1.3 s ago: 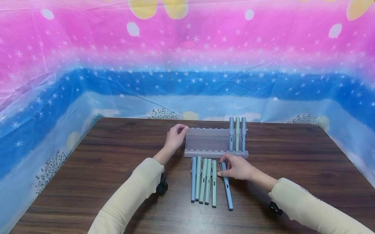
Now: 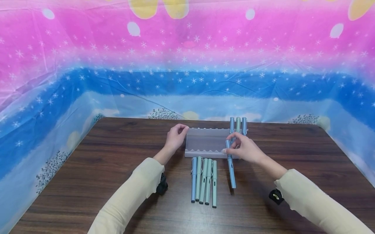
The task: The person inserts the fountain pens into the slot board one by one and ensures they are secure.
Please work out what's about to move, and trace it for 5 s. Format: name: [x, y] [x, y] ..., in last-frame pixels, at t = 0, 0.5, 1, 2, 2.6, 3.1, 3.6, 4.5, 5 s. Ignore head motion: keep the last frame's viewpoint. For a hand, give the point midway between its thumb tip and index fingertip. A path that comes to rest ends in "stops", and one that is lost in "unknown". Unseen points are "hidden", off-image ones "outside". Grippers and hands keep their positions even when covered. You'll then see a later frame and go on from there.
blue fountain pen: [231, 164] [231, 150] [232, 137] [229, 134] stops
right hand: [220, 144] [222, 131] [223, 121] [222, 119] [220, 123] [221, 124] [221, 122] [222, 121] [222, 130]

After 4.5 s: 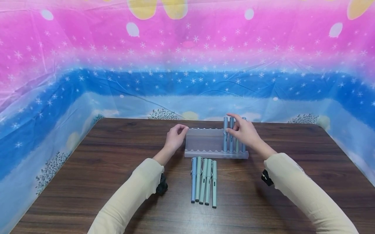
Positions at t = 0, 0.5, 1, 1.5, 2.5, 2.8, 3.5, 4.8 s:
green fountain pen: [214, 184] [214, 184] [214, 184] [214, 184] [214, 184] [214, 185] [219, 185] [219, 173]
right hand: [221, 121] [222, 130] [220, 143] [217, 154] [207, 162] [207, 162] [210, 164] [212, 150]

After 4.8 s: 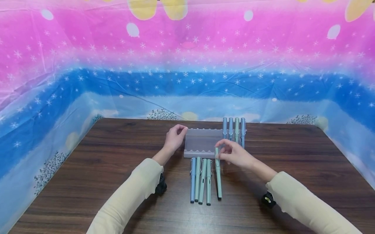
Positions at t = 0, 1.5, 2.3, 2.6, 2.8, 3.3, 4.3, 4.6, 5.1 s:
green fountain pen: [219, 174] [224, 134] [221, 135] stops
right hand: [212, 150] [219, 117] [217, 120] [216, 123] [215, 124] [213, 126] [213, 123] stops

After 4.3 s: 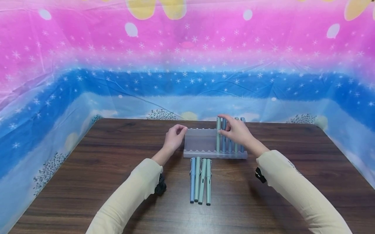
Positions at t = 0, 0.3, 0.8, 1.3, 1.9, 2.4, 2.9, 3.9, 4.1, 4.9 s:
green fountain pen: [209, 182] [209, 182] [209, 182] [209, 182] [209, 182] [209, 182] [209, 182] [210, 182] [214, 183] [220, 184]
right hand: [213, 123] [213, 123] [215, 122] [215, 136] [213, 147] [210, 155] [208, 159] [205, 162] stops

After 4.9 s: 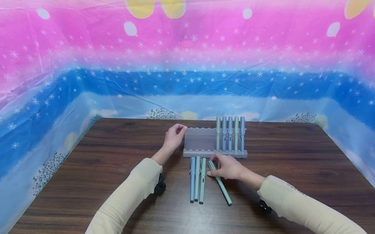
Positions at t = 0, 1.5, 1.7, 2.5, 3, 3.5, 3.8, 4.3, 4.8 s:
green fountain pen: [220, 183] [221, 171] [220, 165] [219, 145] [217, 137] [216, 133] [215, 133] [214, 135] [213, 135]
right hand: [205, 164] [207, 148] [207, 143] [209, 126] [210, 120] [211, 115] [211, 116] [209, 120] [207, 122]

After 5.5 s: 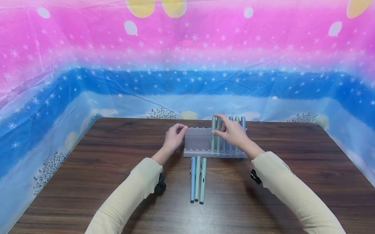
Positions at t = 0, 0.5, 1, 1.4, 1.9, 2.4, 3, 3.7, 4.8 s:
right hand: [208, 123] [208, 122] [207, 122] [208, 122] [209, 121] [209, 131] [206, 145] [205, 155] [201, 160]

